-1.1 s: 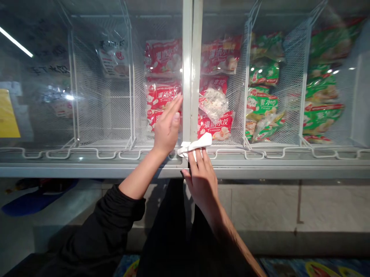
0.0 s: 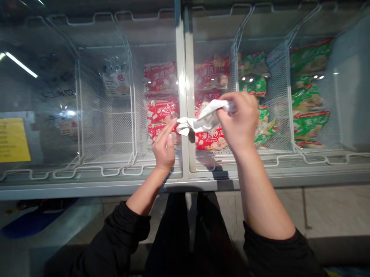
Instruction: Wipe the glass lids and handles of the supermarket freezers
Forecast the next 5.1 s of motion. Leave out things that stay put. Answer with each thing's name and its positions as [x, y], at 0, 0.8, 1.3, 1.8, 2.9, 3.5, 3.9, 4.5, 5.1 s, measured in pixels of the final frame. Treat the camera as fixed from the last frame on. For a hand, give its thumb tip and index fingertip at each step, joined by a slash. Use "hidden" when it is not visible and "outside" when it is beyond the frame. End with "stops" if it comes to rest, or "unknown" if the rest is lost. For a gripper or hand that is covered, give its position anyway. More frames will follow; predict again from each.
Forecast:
white wiping cloth: [202, 118] [198, 137] [194, 144] [190, 119] [187, 92] [187, 77] [183, 29] [183, 12] [222, 12]
left hand: [170, 136]/[178, 122] [170, 136]/[178, 123] [172, 136]/[179, 123] [173, 136]/[180, 122] [168, 65]/[175, 60] [168, 41]/[174, 30] [171, 41]/[174, 26] [178, 1]/outside outside
right hand: [225, 105]/[215, 102] [205, 151]/[207, 132] [196, 161]/[186, 146] [192, 135]/[185, 114] [194, 105]/[183, 89] [192, 93]/[185, 66] [185, 39]/[179, 23] [184, 13]/[179, 1] [228, 1]/outside

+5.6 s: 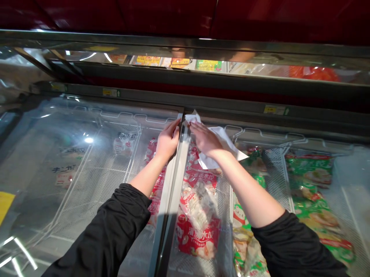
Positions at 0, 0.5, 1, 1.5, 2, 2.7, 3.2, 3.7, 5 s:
white wiping cloth: [215, 145] [212, 140] [218, 144] [220, 139] [244, 147] [267, 152] [297, 159] [362, 160] outside
left hand: [178, 128]/[183, 120] [178, 129]/[183, 121] [178, 129]/[183, 120] [178, 130]/[182, 121] [186, 133]/[191, 124] [234, 135]/[241, 121] [266, 137]/[274, 124] [272, 142]/[284, 129] [271, 140]/[283, 128]
right hand: [199, 136]/[187, 126] [208, 128]/[197, 118] [198, 130]/[189, 120] [221, 127]/[212, 115] [238, 136]/[232, 120] [269, 136]/[259, 121] [299, 147]/[286, 130] outside/[362, 133] [348, 149]/[337, 132]

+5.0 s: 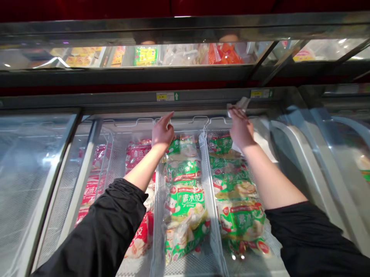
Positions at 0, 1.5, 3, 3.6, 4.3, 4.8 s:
white wiping cloth: [250, 131] outside outside outside outside outside
left hand: [168, 127]/[175, 113] outside outside outside outside [5, 264]/[5, 233]
right hand: [233, 123]/[226, 109] outside outside outside outside [20, 250]/[26, 225]

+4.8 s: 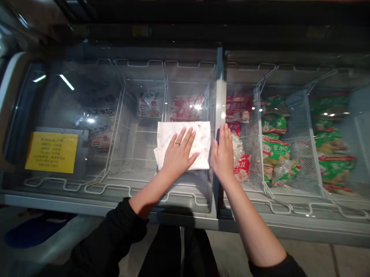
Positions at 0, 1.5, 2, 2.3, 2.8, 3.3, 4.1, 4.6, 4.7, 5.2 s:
white wiping cloth: [184, 145] [207, 103] [203, 74] [204, 69] [198, 72] [208, 66] [197, 65] [202, 145] [202, 140] [204, 140]
left hand: [198, 152]/[196, 132] [221, 108]/[222, 93] [217, 73]/[216, 61] [217, 68]/[215, 56] [212, 70]/[212, 59] [222, 66]/[226, 54] [210, 65]/[212, 53] [213, 153]/[217, 137] [214, 145]/[217, 129] [220, 146]/[222, 128]
right hand: [216, 142]/[221, 124] [232, 104]/[235, 90] [234, 103]/[236, 89] [233, 103]/[236, 88] [229, 67]/[229, 52] [224, 69]/[228, 62] [227, 71]/[229, 61] [227, 76]/[224, 66] [225, 91]/[221, 77] [228, 155]/[229, 138]

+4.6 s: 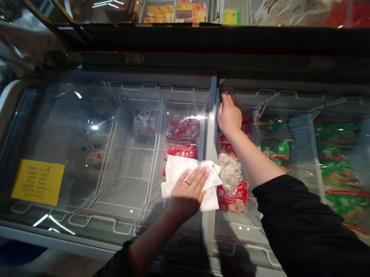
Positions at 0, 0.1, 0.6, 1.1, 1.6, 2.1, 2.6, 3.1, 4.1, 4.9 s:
white wiping cloth: [191, 182] [192, 177] [193, 177] [186, 220] [193, 226] [118, 221] [157, 220] [91, 218] [148, 127] [139, 126]
sliding glass freezer lid with yellow notice: [107, 150] [107, 150] [107, 150] [107, 150] [107, 150] [117, 147] [114, 147] [116, 143] [115, 151] [115, 151]
left hand: [204, 192]/[208, 174] [204, 184]/[208, 165] [210, 187]/[212, 167] [197, 238]/[204, 214] [205, 253]/[213, 230] [132, 229]/[134, 207] [171, 236]/[177, 216] [109, 221]/[104, 210] [157, 131]/[162, 115] [152, 131]/[157, 117]
right hand: [222, 106]/[219, 94] [219, 121]/[215, 106] [220, 195]/[220, 176] [211, 238]/[215, 217] [216, 249]/[219, 228] [173, 221]/[168, 201] [179, 218]/[175, 201] [147, 204]/[150, 186] [160, 205]/[161, 190] [167, 116]/[172, 105]

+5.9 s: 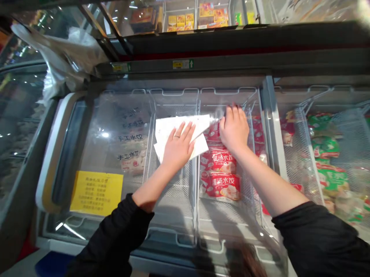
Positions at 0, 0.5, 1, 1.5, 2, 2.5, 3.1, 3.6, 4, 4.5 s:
white wiping cloth: [182, 137] [128, 215] [150, 162] [153, 152] [158, 96] [136, 91] [156, 95] [104, 89] [100, 104] [107, 172]
sliding glass freezer lid with yellow notice: [156, 158] [172, 155] [167, 161] stops
left hand: [194, 142]/[195, 126] [140, 225]/[144, 207] [161, 167]/[163, 150] [168, 158]/[171, 142] [169, 92]/[171, 81] [144, 89]/[147, 80] [163, 95]/[166, 84] [109, 87]/[112, 78] [107, 103]/[109, 92] [117, 178]/[119, 161]
right hand: [224, 118]/[227, 106] [184, 179]/[191, 162] [176, 186]/[182, 169] [175, 138]/[176, 125] [173, 109]/[176, 98] [174, 109]/[176, 97] [173, 109]/[176, 99] [134, 105]/[136, 93] [131, 108]/[130, 95] [130, 140]/[128, 126]

